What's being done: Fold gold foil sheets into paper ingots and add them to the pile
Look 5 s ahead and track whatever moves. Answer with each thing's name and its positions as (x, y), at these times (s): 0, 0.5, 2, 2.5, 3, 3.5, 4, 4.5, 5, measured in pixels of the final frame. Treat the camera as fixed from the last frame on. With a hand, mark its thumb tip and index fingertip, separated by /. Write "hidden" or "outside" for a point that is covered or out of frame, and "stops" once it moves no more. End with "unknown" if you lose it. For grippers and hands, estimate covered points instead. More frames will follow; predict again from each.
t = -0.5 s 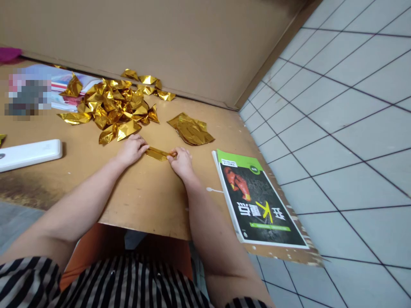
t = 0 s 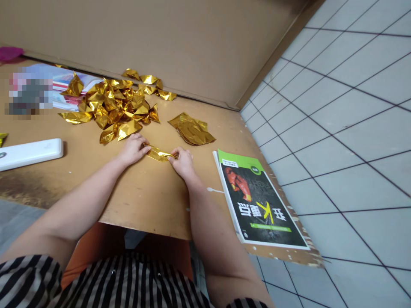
gold foil paper ingot: (159, 154) (158, 151) (159, 147) (158, 147) (158, 146) (158, 145) (161, 145) (157, 145) (160, 149)
right hand: (169, 158)/(169, 157) (170, 153)/(173, 153) (172, 152)/(165, 152) (172, 151)/(165, 150) (171, 152)/(166, 150) (171, 151)/(167, 149) (170, 146)/(168, 149) (168, 150)/(167, 150) unknown

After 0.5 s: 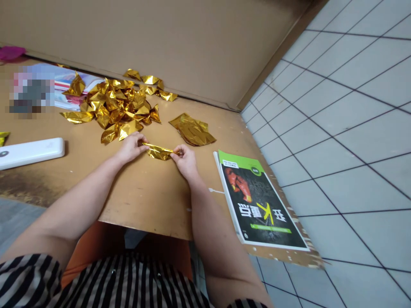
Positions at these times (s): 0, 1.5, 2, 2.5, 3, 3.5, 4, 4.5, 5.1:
right hand: (171, 154)/(174, 154) (173, 152)/(166, 152) stops

